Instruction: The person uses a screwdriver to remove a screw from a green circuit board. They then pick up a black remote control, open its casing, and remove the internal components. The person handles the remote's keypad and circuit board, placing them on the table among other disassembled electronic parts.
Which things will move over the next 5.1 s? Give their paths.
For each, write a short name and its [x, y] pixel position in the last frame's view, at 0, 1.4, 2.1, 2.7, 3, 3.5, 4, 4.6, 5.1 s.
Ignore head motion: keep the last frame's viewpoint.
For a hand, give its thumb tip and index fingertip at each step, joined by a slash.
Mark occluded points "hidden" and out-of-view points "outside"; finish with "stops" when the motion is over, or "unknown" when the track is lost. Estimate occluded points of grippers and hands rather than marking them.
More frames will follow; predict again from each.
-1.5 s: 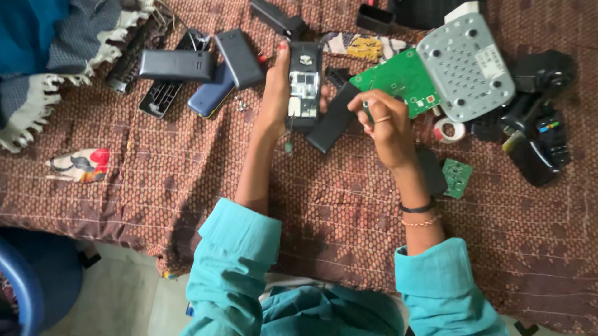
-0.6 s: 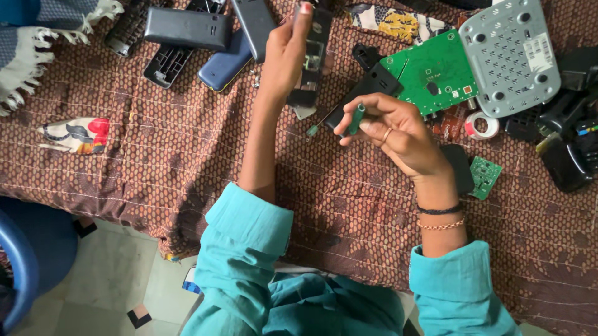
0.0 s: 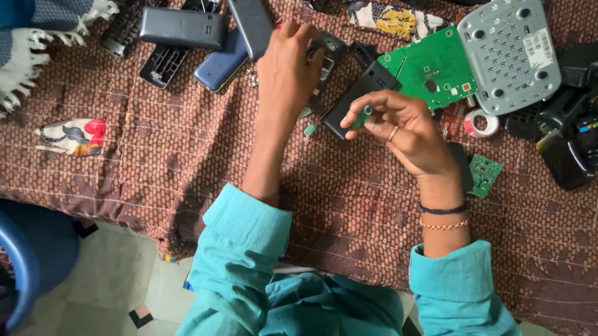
black handset back cover: [360, 95] [360, 95] [360, 95] [360, 95] [360, 95] [367, 71] [360, 82] [352, 84] [352, 84]
small screwdriver with light green cap: [311, 129] [379, 52] [394, 59] [451, 68] [422, 86] [462, 78] [457, 75] [461, 89] [481, 86]
translucent green screwdriver tube: [361, 118] [394, 84] [399, 89] [392, 123] [392, 123] [392, 123] [392, 123] [388, 114] [400, 108]
left hand: [322, 50]/[315, 33] [368, 59]/[366, 50] [370, 65]/[369, 57] [356, 65]/[355, 63] [331, 56]/[333, 54] [358, 103]/[345, 51] [347, 113]/[344, 76] [400, 129]/[373, 117] [385, 126]/[394, 100]
right hand: [367, 123]/[356, 110] [393, 87]/[394, 71] [398, 90]/[397, 62] [426, 77]/[431, 67] [396, 94]/[402, 85] [447, 84]/[457, 73] [449, 86]/[454, 82] [435, 104]/[435, 95] [455, 93]/[453, 89]

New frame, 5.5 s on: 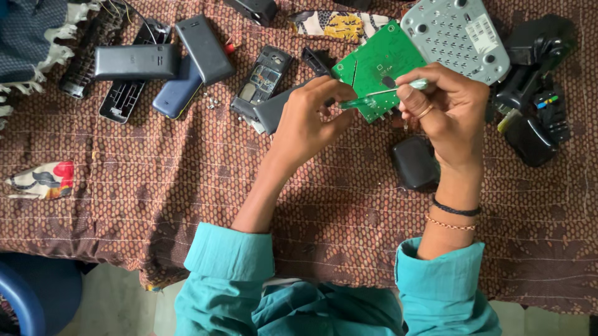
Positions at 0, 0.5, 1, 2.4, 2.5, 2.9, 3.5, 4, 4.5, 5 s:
small screwdriver with light green cap: [400, 89] [373, 92] [398, 83] [364, 94] [359, 99] [359, 98] [373, 92] [367, 97] [356, 107] [341, 95]
translucent green screwdriver tube: [352, 104] [362, 102] [367, 101] [339, 94] [336, 95] [336, 92] [337, 111] [346, 132] [346, 132] [343, 140]
left hand: [350, 114]/[353, 95] [362, 113]/[359, 95] [359, 111]/[367, 95] [342, 103]/[348, 85] [334, 100]/[343, 84] [326, 97]/[334, 89] [339, 123]/[339, 104] [358, 116]/[360, 88] [359, 118]/[361, 96] [347, 103]/[351, 86]
right hand: [400, 87]/[401, 81] [383, 91]/[369, 81] [426, 64]/[411, 68] [374, 100]/[370, 86] [372, 106]/[367, 93] [367, 107]/[365, 92] [373, 103]/[365, 77] [370, 101]/[369, 68] [370, 116]/[355, 73] [335, 149]/[336, 136]

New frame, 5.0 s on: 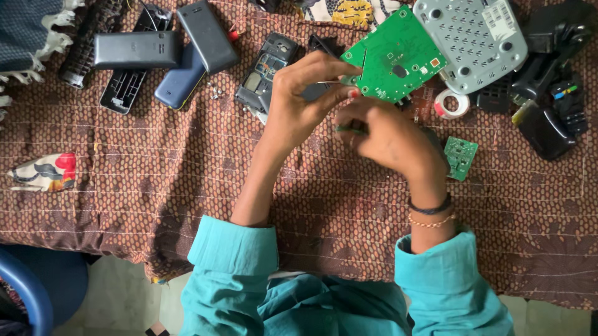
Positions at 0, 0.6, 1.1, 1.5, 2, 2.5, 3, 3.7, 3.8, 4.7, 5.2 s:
black handset body with exposed internals: [265, 70] [265, 70] [265, 70] [265, 70] [265, 70] [265, 70] [271, 57] [259, 48] [282, 50] [355, 106] [364, 109]
black handset back cover: [310, 91] [310, 91] [310, 91] [310, 91] [310, 91] [310, 91] [302, 82] [267, 50] [285, 49] [354, 96] [368, 102]
small screwdriver with light green cap: [349, 80] [364, 84] [367, 86] [406, 77] [442, 60] [442, 75] [349, 151] [369, 187] stops
translucent green screwdriver tube: [349, 128] [355, 126] [355, 126] [355, 126] [303, 78] [251, 6] [250, 16] stops
left hand: [354, 89]/[358, 70] [349, 96]/[364, 38] [349, 102]/[367, 60] [357, 107]/[364, 93] [295, 94]/[303, 93] [265, 36]/[257, 22] [303, 104]/[282, 69] [275, 71]/[244, 42] [289, 76]/[255, 24] [337, 98]/[329, 72] [351, 111]/[361, 72]
right hand: [340, 138]/[342, 123] [353, 91]/[358, 73] [366, 85]/[367, 80] [397, 76]/[395, 72] [443, 48]/[446, 48] [461, 43]/[452, 58] [328, 127]/[348, 129] [332, 104]/[341, 92] [342, 91]/[346, 64] [341, 103]/[350, 52] [380, 112]/[357, 54]

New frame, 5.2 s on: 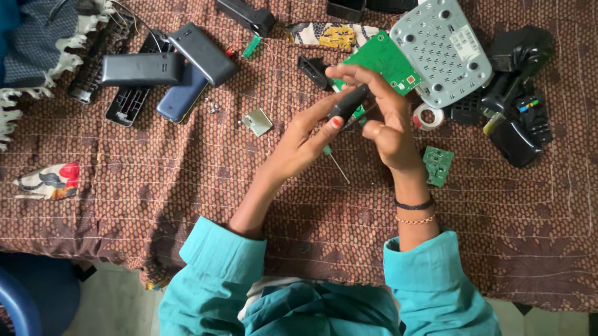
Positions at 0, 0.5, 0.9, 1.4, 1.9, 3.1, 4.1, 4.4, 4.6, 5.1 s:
black handset body with exposed internals: [346, 105] [337, 112] [331, 120] [325, 93] [329, 93] [307, 108] [313, 107] [321, 112] [324, 115] [327, 113]
black handset back cover: [353, 109] [350, 108] [341, 120] [359, 101] [403, 95] [371, 98] [350, 104] [360, 106] [371, 106] [374, 105]
left hand: [341, 123]/[349, 91] [350, 124]/[341, 86] [334, 142]/[336, 88] [327, 107]/[315, 61] [342, 122]/[315, 59] [302, 97]/[305, 75] [328, 133]/[315, 61] [340, 140]/[318, 65] [337, 138]/[322, 72] [345, 132]/[325, 76]
right hand: [366, 122]/[344, 73] [342, 92]/[348, 83] [343, 87]/[345, 85] [306, 108]/[333, 56] [351, 90]/[377, 46] [328, 104]/[331, 72] [319, 113]/[325, 86] [330, 112]/[326, 90] [321, 119]/[332, 96] [324, 123]/[330, 100]

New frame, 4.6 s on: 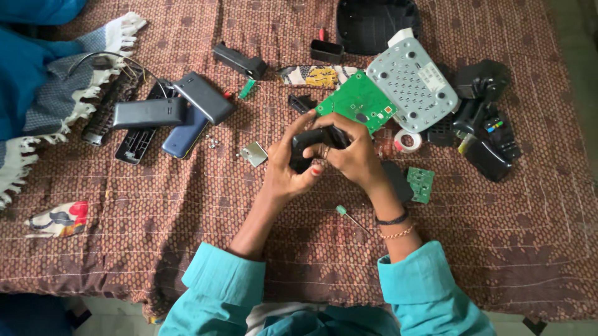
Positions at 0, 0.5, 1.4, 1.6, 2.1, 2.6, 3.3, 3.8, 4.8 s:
black handset body with exposed internals: [306, 147] [307, 145] [308, 145] [302, 145] [308, 127] [308, 130] [297, 135] [304, 131] [315, 126]
black handset back cover: [338, 138] [338, 136] [338, 137] [336, 135] [326, 124] [315, 133] [301, 135] [307, 134] [315, 130]
left hand: [323, 168]/[307, 112] [331, 163]/[310, 116] [325, 154]/[311, 119] [292, 133]/[305, 109] [309, 135]/[305, 95] [291, 126]/[310, 96] [285, 118]/[295, 102] [298, 127]/[293, 112] [305, 135]/[291, 117]
right hand: [309, 152]/[317, 132] [312, 156]/[316, 135] [307, 154]/[316, 130] [311, 143]/[315, 107] [314, 135]/[333, 85] [300, 140]/[320, 89] [296, 142]/[315, 100] [306, 140]/[311, 129] [332, 127]/[333, 114]

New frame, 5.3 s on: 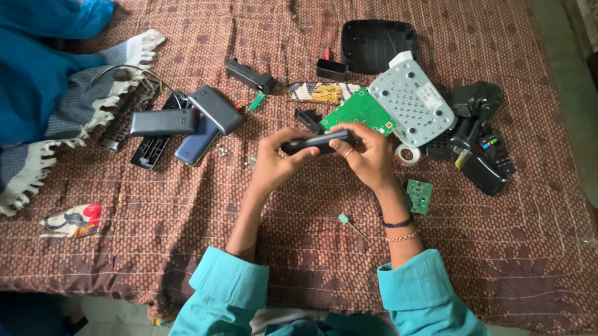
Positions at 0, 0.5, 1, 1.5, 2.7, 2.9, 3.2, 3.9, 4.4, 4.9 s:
black handset body with exposed internals: [317, 143] [318, 142] [322, 136] [316, 132] [306, 140] [309, 139] [310, 139] [239, 106] [284, 121] [321, 129]
black handset back cover: [317, 147] [319, 145] [323, 138] [317, 135] [306, 142] [308, 142] [309, 142] [242, 107] [285, 124] [321, 132]
left hand: [316, 154]/[310, 137] [319, 154]/[317, 132] [310, 149]/[316, 129] [320, 146]/[312, 117] [300, 137]/[290, 126] [301, 140]/[290, 128] [303, 143]/[292, 133] [225, 114]/[212, 101] [270, 131]/[263, 114] [300, 144]/[295, 120]
right hand: [330, 141]/[333, 130] [328, 141]/[329, 129] [324, 136]/[328, 121] [324, 136]/[327, 117] [320, 149]/[324, 131] [323, 149]/[327, 132] [332, 146]/[328, 132] [428, 119]/[462, 101] [419, 119]/[450, 100] [332, 140]/[339, 118]

